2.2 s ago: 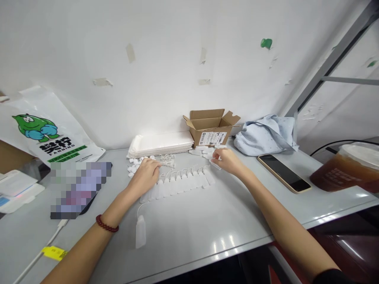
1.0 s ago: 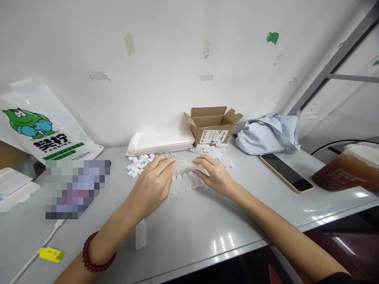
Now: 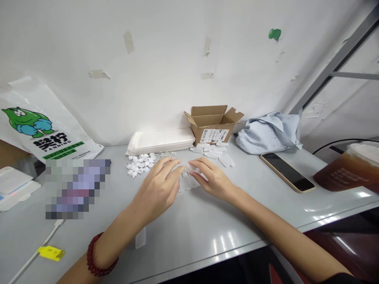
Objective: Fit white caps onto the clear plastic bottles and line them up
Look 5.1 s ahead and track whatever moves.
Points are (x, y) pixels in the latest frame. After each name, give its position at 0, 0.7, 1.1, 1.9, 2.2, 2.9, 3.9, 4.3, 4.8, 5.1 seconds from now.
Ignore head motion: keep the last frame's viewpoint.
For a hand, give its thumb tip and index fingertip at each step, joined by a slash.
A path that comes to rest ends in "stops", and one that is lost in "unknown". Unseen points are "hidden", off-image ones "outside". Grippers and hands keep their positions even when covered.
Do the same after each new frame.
clear plastic bottle with white cap: (141, 238) (141, 238) (141, 238) (141, 238) (141, 238) (140, 238) (143, 231) (143, 227) (141, 233) (141, 233)
clear plastic bottle: (187, 167) (187, 169) (188, 180) (152, 233) (153, 230) stops
white cap with tether: (181, 166) (183, 165) (186, 168) (162, 201) (152, 215) (152, 216) (154, 213) stops
left hand: (176, 177)/(187, 168) (176, 176)/(185, 167) (186, 185)/(191, 168) (149, 243)/(157, 216) (146, 242)/(151, 211) (134, 244)/(148, 217) (143, 239)/(150, 212) (148, 237)/(147, 210) (162, 167)/(167, 166) (168, 165)/(178, 165)
right hand: (193, 174)/(187, 164) (191, 171)/(186, 166) (190, 172)/(182, 170) (169, 244)/(161, 230) (169, 248)/(159, 237) (169, 253)/(161, 249) (167, 256)/(158, 242) (168, 255)/(158, 242) (198, 162)/(194, 160) (208, 151)/(201, 153)

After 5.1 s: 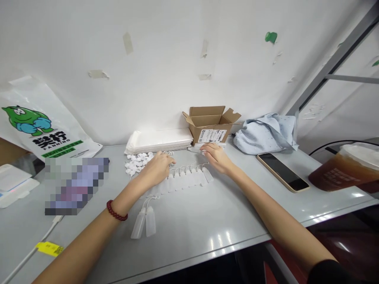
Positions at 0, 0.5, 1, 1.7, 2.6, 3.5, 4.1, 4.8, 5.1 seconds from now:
clear plastic bottle: hidden hidden hidden (204, 151) (185, 171) (190, 167) (190, 168) (188, 170) (190, 171)
white cap with tether: hidden hidden (157, 149) (167, 150) (181, 165) (185, 166) (184, 168) (183, 167) (187, 164)
left hand: (165, 164)/(175, 164) (165, 167)/(176, 166) (155, 154)/(161, 142) (163, 159)/(171, 148) (177, 175)/(188, 162) (178, 178)/(190, 170) (178, 178)/(188, 172) (181, 176)/(189, 165) (182, 179)/(194, 167)
right hand: (205, 151)/(199, 153) (202, 150)/(198, 152) (203, 149)/(199, 150) (202, 152)/(200, 148) (185, 180)/(185, 168) (190, 173)/(187, 159) (189, 173)/(185, 164) (189, 174)/(185, 163) (190, 171)/(187, 165)

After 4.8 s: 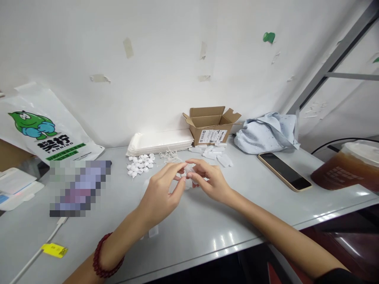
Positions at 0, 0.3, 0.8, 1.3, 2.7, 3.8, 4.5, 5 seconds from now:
clear plastic bottle: (189, 170) (191, 172) (192, 173) (184, 188) (161, 227) stops
white cap with tether: (184, 168) (188, 165) (188, 164) (182, 177) hidden (159, 211) stops
white cap with tether: hidden hidden hidden hidden hidden (152, 155) (166, 163) (174, 166)
left hand: (182, 177)/(190, 166) (183, 180)/(195, 168) (188, 180)/(191, 166) (181, 194)/(189, 178) (165, 204)/(172, 193) (147, 159)/(158, 148) (169, 161)/(166, 161) (173, 163)/(174, 161)
right hand: (190, 174)/(185, 164) (191, 171)/(188, 165) (192, 165)/(190, 165) (185, 178)/(180, 181) (174, 217)/(169, 217) (198, 155)/(197, 156) (196, 163)/(191, 161) (194, 162)/(191, 159)

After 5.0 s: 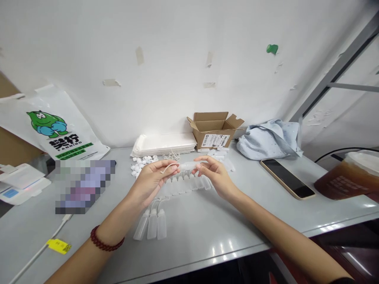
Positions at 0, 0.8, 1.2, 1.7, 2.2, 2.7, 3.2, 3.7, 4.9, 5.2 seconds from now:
clear plastic bottle: (189, 166) (189, 169) (189, 172) (189, 179) (193, 186) (178, 231) (171, 230) (169, 228) (169, 225) (169, 225)
white cap with tether: (178, 168) (180, 169) (181, 172) (184, 177) (191, 174) hidden hidden hidden (169, 211) (169, 211)
left hand: (177, 165)/(178, 164) (181, 169)/(181, 166) (184, 170)/(183, 171) (188, 176)/(183, 184) (192, 196)/(196, 178) (166, 237)/(178, 229) (159, 234)/(172, 226) (159, 234)/(168, 224) (153, 168)/(164, 164) (160, 167)/(171, 164)
right hand: (197, 165)/(194, 162) (197, 167)/(195, 170) (195, 169)/(194, 171) (189, 183)/(184, 176) (189, 178)/(189, 179) (177, 230)/(183, 222) (179, 228)/(181, 225) (179, 238)/(173, 227) (215, 162)/(209, 157) (215, 161)/(209, 156)

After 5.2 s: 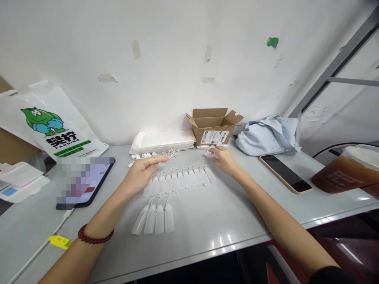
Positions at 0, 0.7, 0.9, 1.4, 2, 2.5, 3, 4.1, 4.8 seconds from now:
clear plastic bottle: (210, 155) (191, 162) (191, 164) (190, 166) (186, 177) (185, 177) (185, 179) (184, 202) (177, 217)
white cap with tether: (164, 161) (176, 171) (177, 172) (177, 173) (180, 174) (180, 173) (181, 175) (182, 190) hidden
left hand: (160, 164)/(170, 160) (173, 172)/(183, 166) (174, 172)/(184, 167) (174, 173)/(183, 169) (183, 174)/(183, 174) (184, 175)/(182, 175) (185, 176)/(183, 177) (184, 211)/(185, 196) (177, 228)/(176, 215)
right hand: (214, 158)/(209, 153) (199, 165)/(191, 156) (197, 166)/(189, 156) (196, 169)/(187, 159) (189, 182)/(179, 175) (188, 183)/(181, 173) (186, 185)/(180, 176) (185, 198)/(186, 202) (184, 213)/(186, 217)

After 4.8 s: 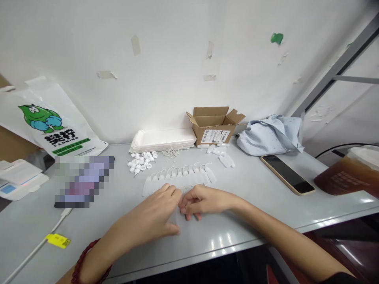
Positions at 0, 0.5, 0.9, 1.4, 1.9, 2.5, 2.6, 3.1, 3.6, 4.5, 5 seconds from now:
clear plastic bottle: hidden hidden hidden hidden hidden (208, 153) (208, 153) (190, 161) (189, 162) (186, 173) (186, 173)
white cap with tether: hidden hidden hidden hidden hidden (156, 160) (157, 160) (173, 169) (175, 171) (181, 170) (182, 171)
left hand: (176, 228)/(174, 215) (182, 203)/(175, 199) (156, 161)/(164, 159) (153, 165)/(167, 160) (153, 165)/(167, 162) (154, 159)/(163, 157) (154, 160)/(164, 158) (171, 168)/(180, 165) (173, 169)/(182, 165) (184, 174)/(180, 169) (182, 175)/(183, 174)
right hand: (183, 213)/(185, 217) (184, 213)/(186, 219) (205, 154)/(204, 158) (218, 153)/(208, 150) (218, 155)/(207, 152) (217, 155)/(206, 153) (216, 154)/(206, 152) (201, 158)/(192, 154) (199, 162)/(190, 154) (189, 178)/(180, 170) (187, 180)/(182, 172)

